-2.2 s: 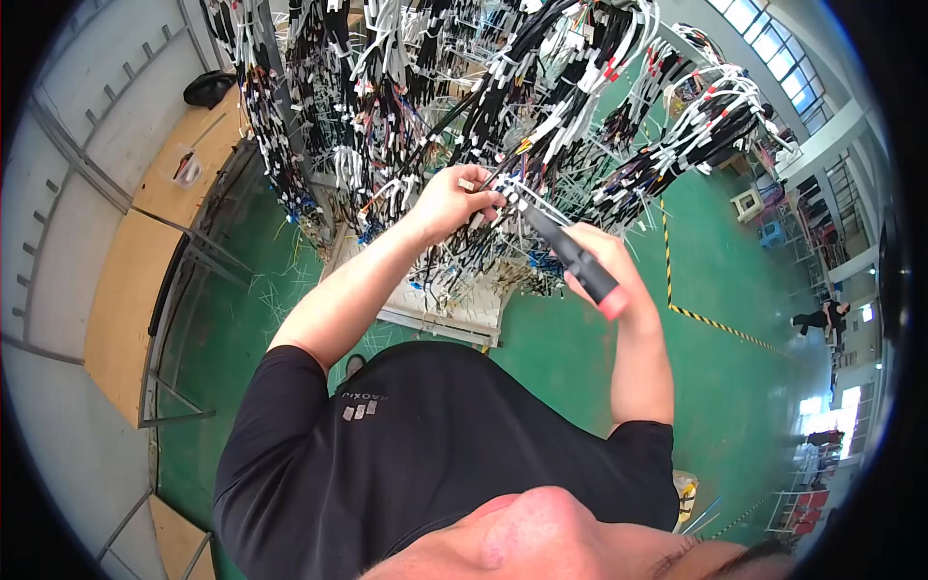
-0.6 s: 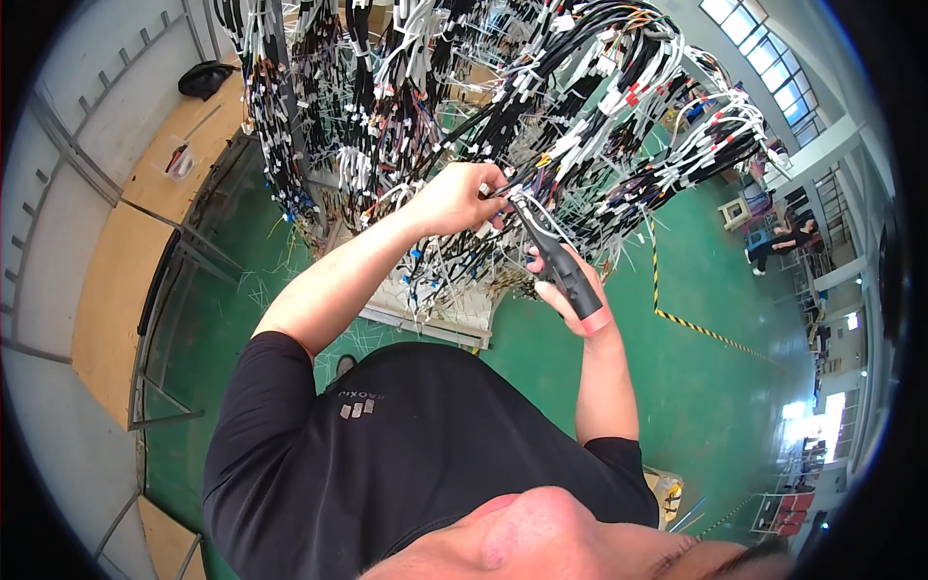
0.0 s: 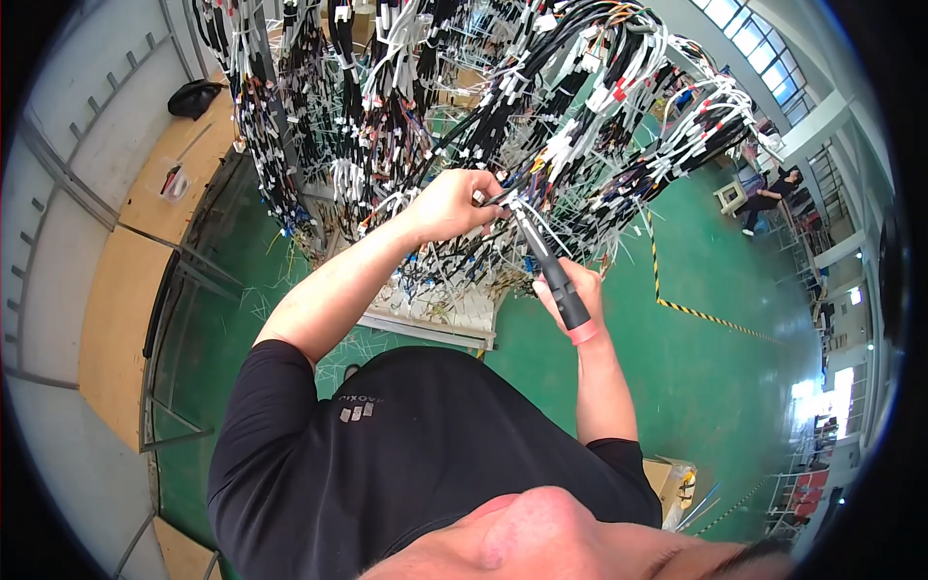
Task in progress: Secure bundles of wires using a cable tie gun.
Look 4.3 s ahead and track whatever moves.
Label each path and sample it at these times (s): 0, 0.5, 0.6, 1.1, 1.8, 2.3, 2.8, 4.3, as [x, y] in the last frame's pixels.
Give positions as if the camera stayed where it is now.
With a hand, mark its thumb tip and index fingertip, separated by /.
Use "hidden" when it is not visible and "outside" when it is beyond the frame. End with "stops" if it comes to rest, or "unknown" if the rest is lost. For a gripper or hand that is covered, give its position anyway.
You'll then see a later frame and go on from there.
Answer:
black cable tie gun with red cap: [554, 275] [583, 268] [590, 255] [556, 263] [533, 276] [545, 269] [549, 263] [589, 244]
black and white wire harness bundle: [525, 178] [510, 167] [511, 167] [506, 167] [504, 166] [507, 170] stops
left hand: [500, 214]/[497, 210] [499, 201]/[500, 188] [496, 199]/[502, 189] [488, 192]/[496, 199] [489, 195]/[496, 201] [490, 200]/[500, 195] [492, 198]/[502, 177] [500, 203]/[500, 199]
right hand: [537, 284]/[548, 280] [557, 290]/[562, 252] [567, 284]/[558, 246] [533, 289]/[524, 250] [507, 291]/[511, 252] [518, 288]/[517, 251] [522, 279]/[523, 266] [571, 272]/[565, 235]

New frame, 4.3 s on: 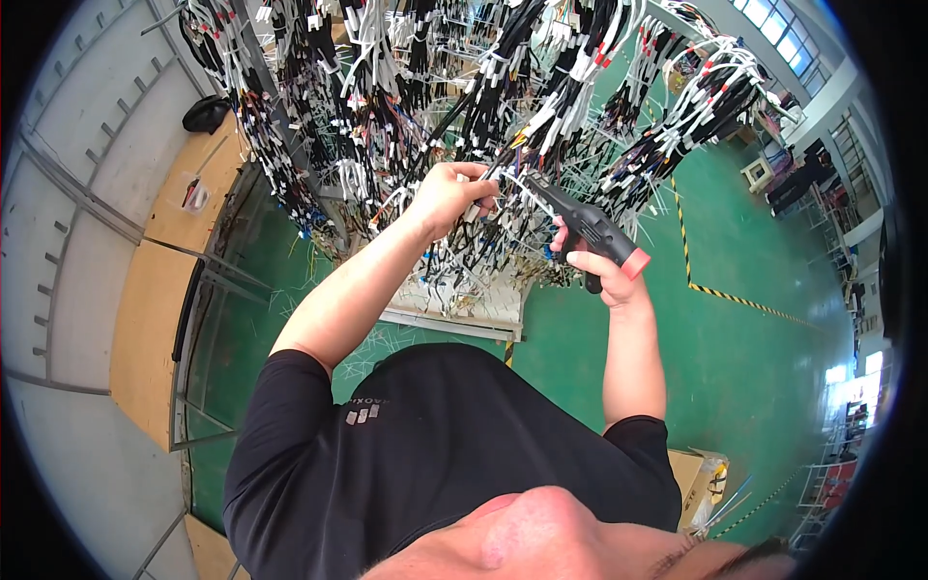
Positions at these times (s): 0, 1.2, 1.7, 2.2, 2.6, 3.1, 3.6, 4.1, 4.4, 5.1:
black cable tie gun with red cap: [592, 226] [523, 216] [542, 215] [543, 227] [537, 240] [599, 252] [586, 254] [584, 249] [581, 251] [564, 264]
black and white wire harness bundle: [505, 157] [519, 152] [494, 151] [502, 147] [482, 146] [508, 164] [506, 157] [511, 158] stops
left hand: [497, 190]/[498, 186] [504, 197]/[505, 200] [487, 187]/[489, 180] [498, 184]/[505, 183] [475, 185]/[477, 179] [490, 199]/[489, 182] [487, 194]/[490, 200] [495, 197]/[498, 201] [496, 199]/[497, 194] [495, 199]/[490, 186]
right hand: [573, 257]/[565, 218] [510, 208]/[529, 193] [534, 213]/[540, 205] [538, 216]/[540, 207] [521, 244]/[531, 224] [580, 277]/[567, 236] [574, 284]/[555, 244] [567, 282]/[554, 238] [566, 282]/[552, 242] [544, 275]/[547, 237]

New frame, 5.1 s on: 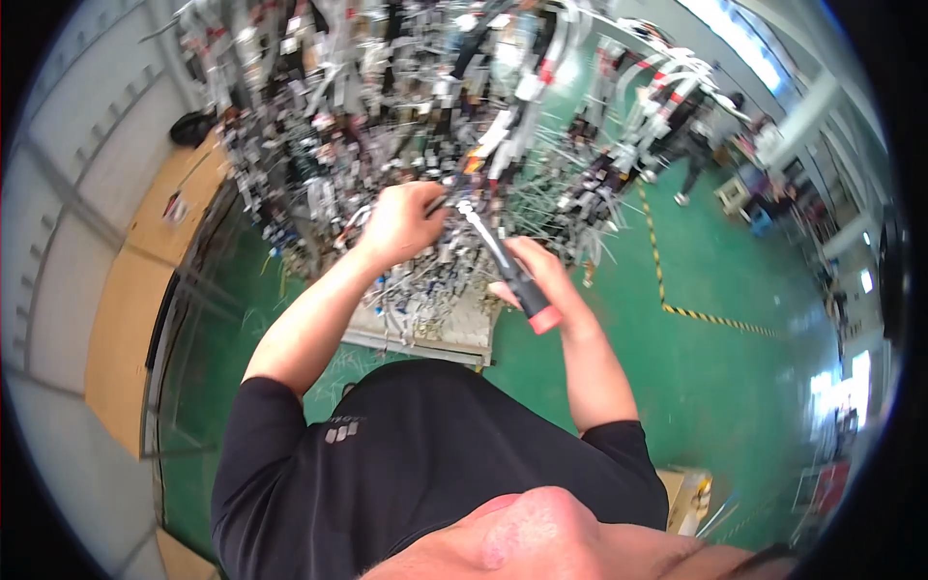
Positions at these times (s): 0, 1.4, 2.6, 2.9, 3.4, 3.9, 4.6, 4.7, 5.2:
black cable tie gun with red cap: [515, 275] [483, 313] [461, 319] [461, 321] [459, 316] [445, 311] [435, 321] [428, 324] [412, 354]
black and white wire harness bundle: [467, 174] [464, 197] [432, 246] [419, 250] [412, 250] [410, 239] [400, 251] [399, 251] [408, 254]
left hand: [446, 214]/[442, 202] [447, 271]/[448, 250] [392, 289]/[387, 288] [386, 291]/[399, 293] [374, 285]/[391, 291] [382, 281]/[394, 293] [373, 310]/[382, 298] [378, 303]/[380, 295] [397, 303]/[393, 300]
right hand: [496, 287]/[497, 250] [483, 312]/[499, 290] [440, 344]/[440, 311] [439, 350]/[437, 312] [440, 347]/[436, 312] [415, 336]/[427, 302] [431, 330]/[439, 298] [426, 335]/[437, 301] [425, 355]/[428, 331]

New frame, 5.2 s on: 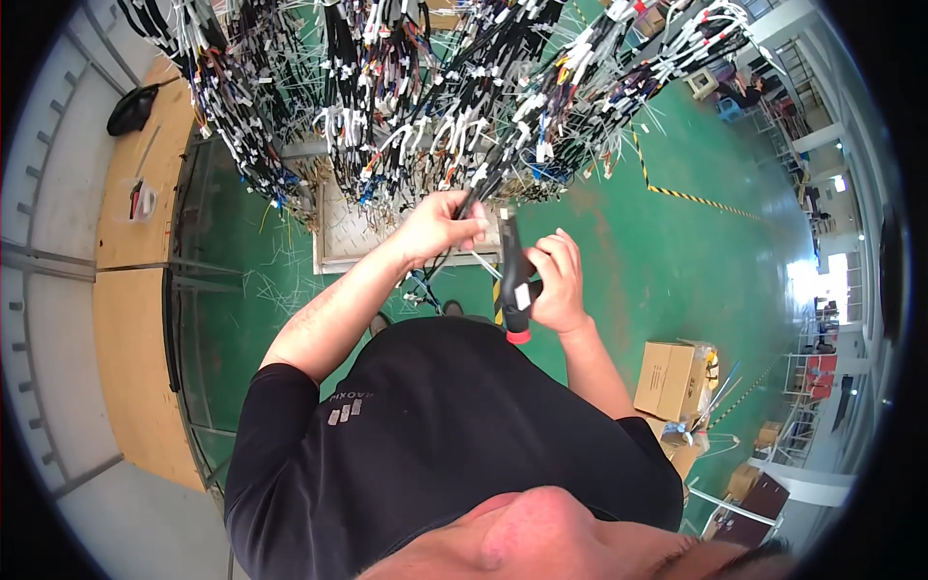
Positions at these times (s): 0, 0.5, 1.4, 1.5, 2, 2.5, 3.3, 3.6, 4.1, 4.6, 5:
black cable tie gun with red cap: [513, 277] [533, 189] [586, 230] [586, 249] [585, 277] [579, 276] [568, 278] [573, 273] [568, 225] [570, 219] [563, 206]
black and white wire harness bundle: [490, 174] [480, 182] [495, 200] [493, 198] [495, 197] [505, 200] [503, 201] [500, 201] [494, 224] [513, 250] [477, 237]
left hand: [487, 228]/[481, 225] [481, 256]/[484, 221] [516, 235]/[517, 230] [509, 230]/[514, 232] [510, 239]/[500, 238] [508, 241]/[492, 241] [510, 244]/[492, 240] [510, 238]/[494, 235] [493, 224]/[497, 210] [469, 291]/[447, 234] [470, 269]/[473, 265]
right hand: [524, 275]/[530, 251] [511, 222]/[509, 187] [562, 262]/[558, 229] [567, 273]/[559, 240] [577, 299]/[563, 272] [578, 288]/[564, 258] [565, 278]/[562, 262] [571, 273]/[573, 260] [561, 266]/[536, 236] [566, 263]/[536, 236] [561, 252]/[532, 226]

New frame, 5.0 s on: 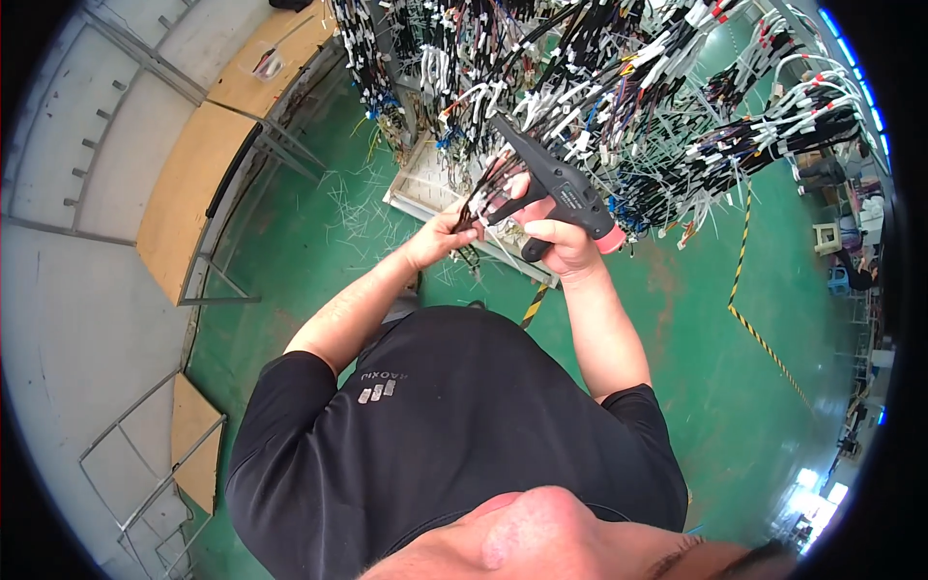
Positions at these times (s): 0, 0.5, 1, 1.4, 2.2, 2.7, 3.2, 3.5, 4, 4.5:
black cable tie gun with red cap: [561, 184] [582, 251] [537, 256] [525, 245] [521, 233] [514, 227] [498, 244] [512, 249] [541, 269] [531, 267]
black and white wire harness bundle: [481, 193] [458, 173] [457, 175] [449, 167] [451, 160] [449, 156] [441, 146] [449, 155] [458, 164] [463, 165]
left hand: [476, 233]/[482, 232] [432, 201]/[445, 215] [434, 192]/[437, 222] [427, 180]/[428, 209] [435, 182]/[419, 215] [431, 181]/[415, 219] [412, 161]/[413, 169] [421, 174]/[424, 191] [442, 198]/[419, 196] [445, 192]/[441, 199]
right hand: [536, 230]/[520, 189] [553, 274]/[549, 238] [512, 282]/[504, 236] [496, 265]/[493, 219] [503, 256]/[489, 210] [485, 243]/[484, 216] [483, 248]/[495, 225] [480, 263]/[487, 231] [499, 291]/[503, 246] [487, 287]/[496, 244]

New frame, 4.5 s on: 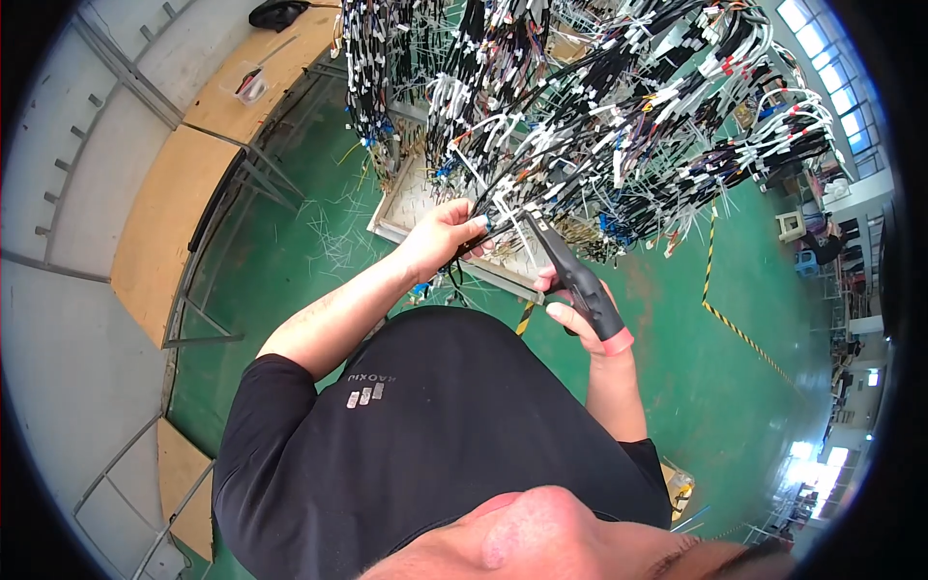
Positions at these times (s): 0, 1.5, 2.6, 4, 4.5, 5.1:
black cable tie gun with red cap: [583, 287] [575, 285] [542, 289] [553, 265] [555, 264] [562, 266]
black and white wire harness bundle: [505, 196] [513, 200] [502, 198] [492, 184] [492, 182] [500, 189]
left hand: [487, 222]/[483, 229] [496, 230]/[500, 243] [496, 237]/[492, 239] [466, 199]/[470, 217] [465, 193]/[449, 212] [469, 205]/[467, 232]
right hand: [546, 309]/[546, 270] [551, 308]/[546, 274] [539, 299]/[550, 271] [524, 285]/[527, 247] [528, 278]/[526, 244] [538, 280]/[533, 251]

